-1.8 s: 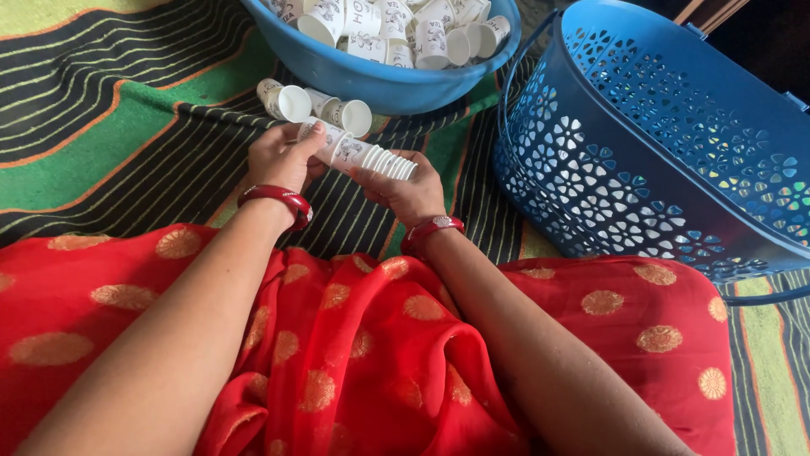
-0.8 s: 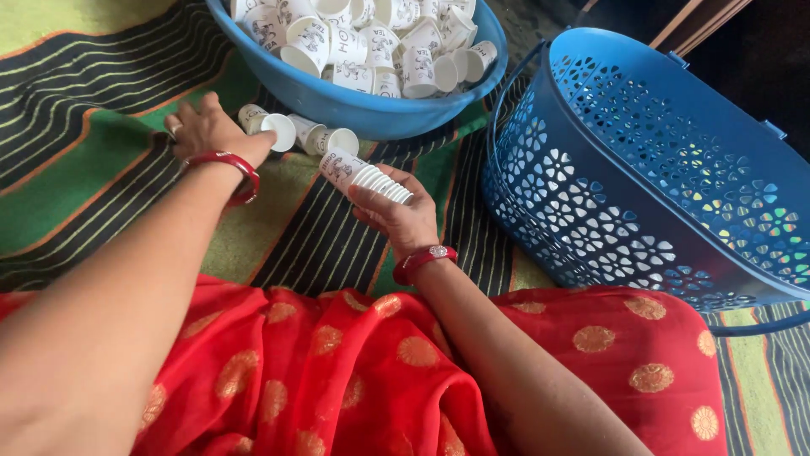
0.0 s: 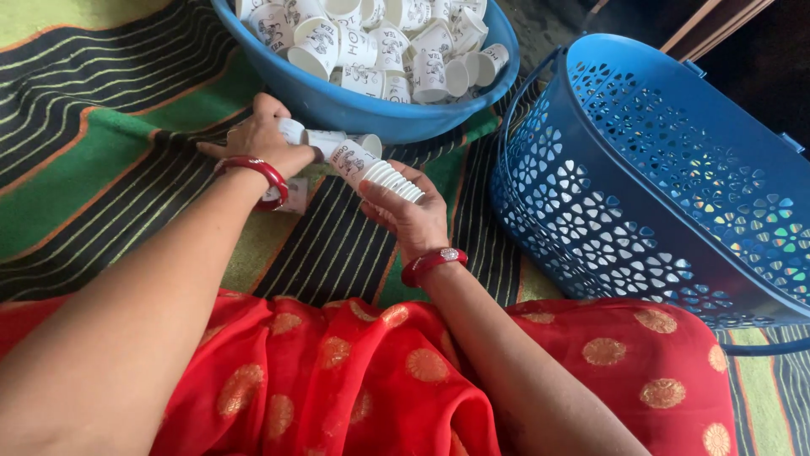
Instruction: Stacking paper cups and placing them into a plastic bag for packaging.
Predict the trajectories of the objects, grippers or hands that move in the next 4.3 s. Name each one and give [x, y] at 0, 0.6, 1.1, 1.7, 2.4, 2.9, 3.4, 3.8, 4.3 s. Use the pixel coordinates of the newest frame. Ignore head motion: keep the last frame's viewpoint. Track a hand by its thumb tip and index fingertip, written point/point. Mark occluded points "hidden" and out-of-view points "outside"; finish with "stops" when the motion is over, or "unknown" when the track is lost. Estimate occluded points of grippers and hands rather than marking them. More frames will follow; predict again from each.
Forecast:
stack of nested paper cups: [377, 175] [367, 187] [356, 194] [357, 192] [368, 180] [369, 178] [366, 182] [359, 184] [377, 179]
white printed paper cup: [290, 132] [276, 163] [286, 170] [293, 167] [329, 165] hidden hidden hidden hidden
white printed paper cup: [294, 195] [294, 195] hidden hidden hidden [308, 232] [290, 170] [321, 168] hidden
left hand: [316, 156]/[279, 115] [310, 157]/[277, 131] [296, 152]/[280, 148] [310, 146]/[294, 142] [347, 161]/[336, 161] [312, 234]/[286, 225] [304, 168]/[284, 166] [297, 125]/[291, 130] [339, 148]/[330, 133]
right hand: [368, 187]/[387, 166] [358, 199]/[377, 177] [349, 209]/[363, 183] [351, 206]/[365, 181] [364, 196]/[373, 167] [365, 193]/[374, 168] [360, 195]/[372, 169] [354, 201]/[367, 173] [367, 191]/[378, 165]

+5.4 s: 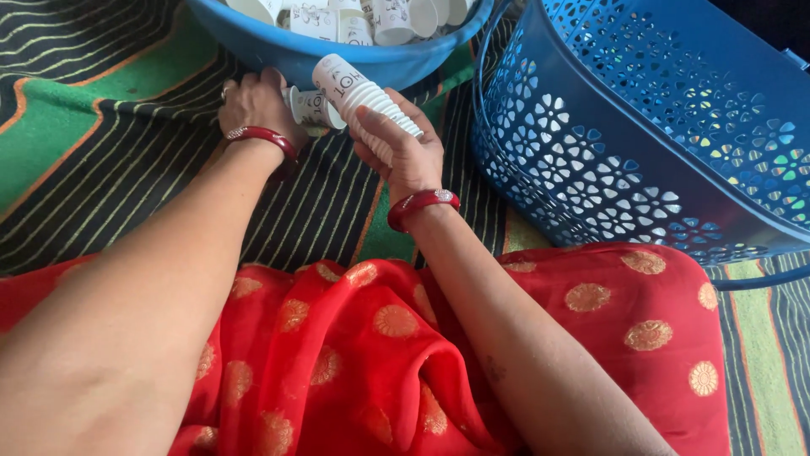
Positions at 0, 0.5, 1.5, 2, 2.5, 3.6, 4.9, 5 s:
stack of nested paper cups: [367, 104] [364, 113] [339, 137] [315, 121] [316, 112] [287, 132] [308, 170] [309, 170]
white printed paper cup: [301, 105] [304, 164] [281, 106] [273, 98] hidden hidden hidden hidden
white printed paper cup: [329, 114] [329, 114] hidden hidden [367, 129] [367, 157] [378, 117] [378, 115]
left hand: [310, 136]/[275, 88] [291, 173]/[318, 145] [284, 104]/[276, 96] [326, 103]/[275, 90] [332, 98]/[258, 67] [295, 109]/[274, 108] [308, 161]/[307, 169] [308, 161]/[305, 169]
right hand: [366, 113]/[385, 94] [363, 122]/[381, 102] [337, 142]/[345, 118] [346, 117]/[343, 124] [355, 148]/[371, 117] [367, 172]/[387, 141] [375, 113]/[363, 119] [374, 111]/[362, 117]

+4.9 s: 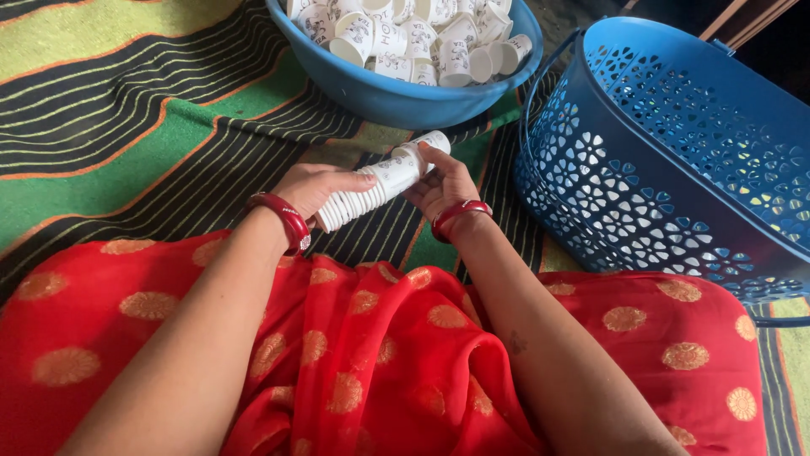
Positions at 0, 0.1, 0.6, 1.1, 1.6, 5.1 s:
stack of nested paper cups: [367, 190] [368, 190] [365, 180] [273, 108] [193, 73] [606, 273]
blue basin of paper cups: [405, 51] [405, 51] [405, 51] [401, 61] [376, 51] [396, 235]
white printed paper cup: [429, 148] [430, 147] [389, 145] hidden hidden hidden
left hand: [369, 181]/[365, 189] [369, 181]/[364, 189] [368, 165]/[363, 142] [258, 91]/[272, 74] [150, 25]/[201, 19] [221, 8]/outside
right hand: [426, 145]/[414, 150] [426, 143]/[413, 148] [385, 150]/[378, 153] [443, 85]/[438, 107] [454, 67]/[435, 86] [642, 300]/[571, 242]

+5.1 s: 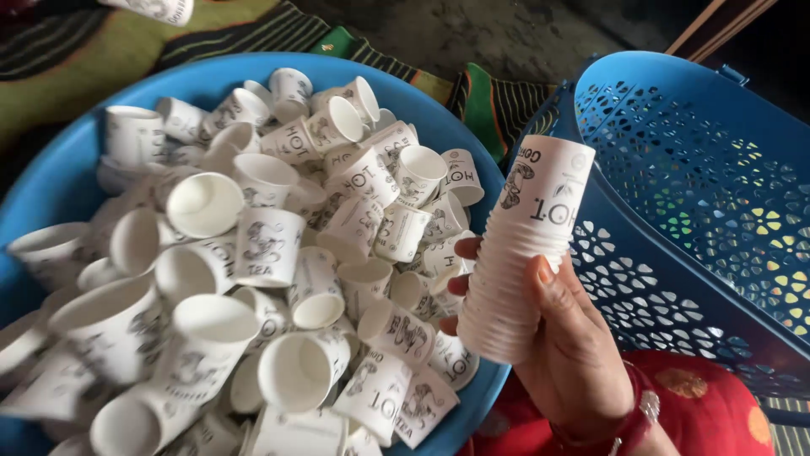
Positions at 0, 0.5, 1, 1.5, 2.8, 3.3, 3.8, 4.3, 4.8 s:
stack of nested paper cups: [525, 247] [505, 207] [471, 198] [439, 208] [463, 192] [464, 190] [462, 191] [454, 191] [449, 190]
white printed paper cup: [152, 9] [314, 136] [328, 134] [361, 134] [444, 156] [449, 156] [444, 154] [432, 158] [427, 159]
white printed paper cup: hidden hidden [364, 228] [364, 228] [364, 228] [392, 214] [383, 196] [395, 212] [395, 217]
left hand: [196, 23]/outside [336, 177]/[325, 123] [342, 146]/[336, 110] [354, 118]/[342, 101] [386, 152]/[365, 138] [401, 229]/[357, 197] [387, 199]/[346, 173] [392, 213]/[368, 174] [385, 225]/[379, 207]
right hand: [547, 265]/[501, 225] [509, 215]/[497, 180] [460, 220]/[466, 172] [429, 261]/[449, 180] [448, 235]/[472, 159] [449, 234]/[474, 157] [446, 232]/[470, 157] [438, 238]/[463, 157] [435, 237]/[461, 159]

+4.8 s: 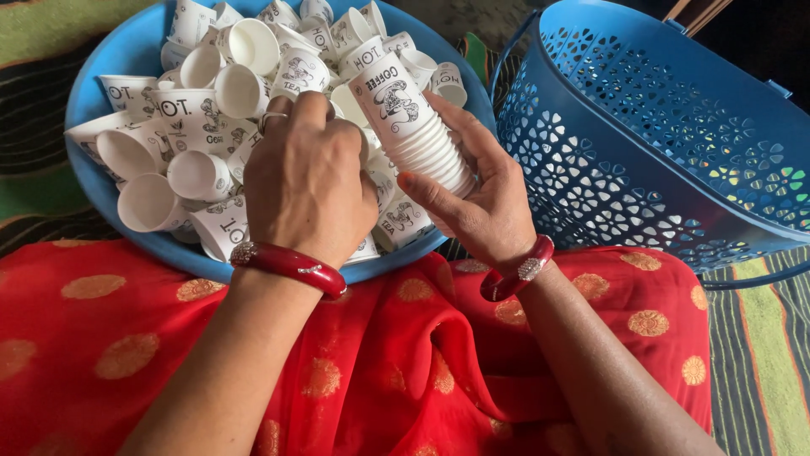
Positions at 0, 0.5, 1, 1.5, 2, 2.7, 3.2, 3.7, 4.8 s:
stack of nested paper cups: [415, 133] [406, 137] [401, 139] [402, 135] [389, 140] [397, 146] [405, 133] [406, 124] [381, 144]
white printed paper cup: [390, 98] [381, 101] [375, 105] [375, 101] [359, 110] [368, 120] hidden hidden hidden
white printed paper cup: hidden hidden hidden hidden [240, 36] [337, 38] [372, 72] [384, 74] [348, 102]
left hand: [353, 177]/[344, 156] [282, 100]/[239, 62] [277, 109]/[255, 63] [268, 115]/[243, 97] [248, 77]/[208, 29] [359, 45]/[338, 48] [402, 81]/[369, 77] [282, 99]/[249, 73] [252, 81]/outside
right hand: [402, 183]/[429, 99] [397, 186]/[425, 102] [389, 190]/[415, 105] [390, 188]/[417, 101] [378, 197]/[403, 107] [380, 199]/[404, 103] [387, 190]/[430, 83] [393, 179]/[431, 77] [371, 207]/[398, 107]

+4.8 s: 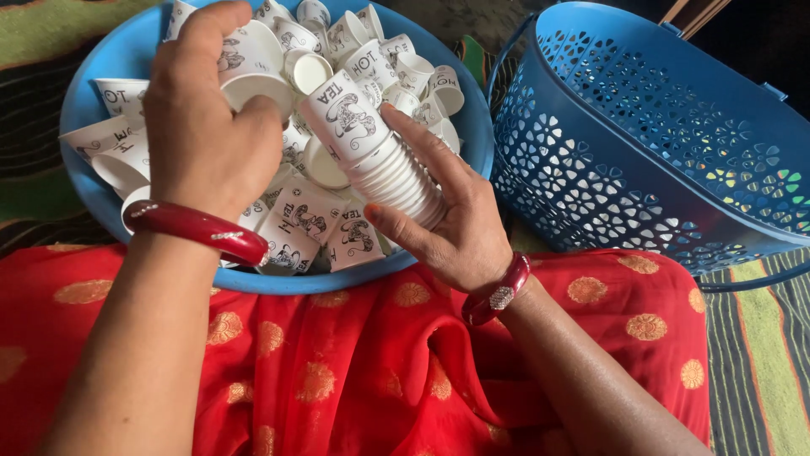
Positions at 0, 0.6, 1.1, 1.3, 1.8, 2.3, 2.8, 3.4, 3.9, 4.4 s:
stack of nested paper cups: [376, 155] [392, 159] [401, 125] [400, 123] [400, 121] [389, 125] [349, 154] [376, 152] [386, 136] [391, 127]
white printed paper cup: [257, 96] [345, 93] [378, 75] [375, 73] [375, 69] [363, 74] [308, 112] [348, 120] hidden hidden
white printed paper cup: hidden hidden hidden hidden hidden [262, 69] [154, 32] [300, 43] [347, 78] [364, 76]
left hand: [247, 93]/[238, 11] [319, 62]/[313, 59] [338, 130]/[324, 110] [358, 183]/[338, 154] [324, 167]/[335, 123] [235, 103]/[257, 57] [246, 13]/[186, 1] [335, 46]/[330, 55] [381, 80]/[375, 85] [300, 51]/[330, 99]
right hand: [367, 218]/[393, 118] [371, 211]/[400, 109] [394, 183]/[435, 91] [392, 183]/[432, 89] [391, 182]/[432, 87] [379, 187]/[419, 90] [349, 224]/[371, 120] [368, 213]/[398, 106] [376, 211]/[416, 107] [383, 197]/[427, 102]

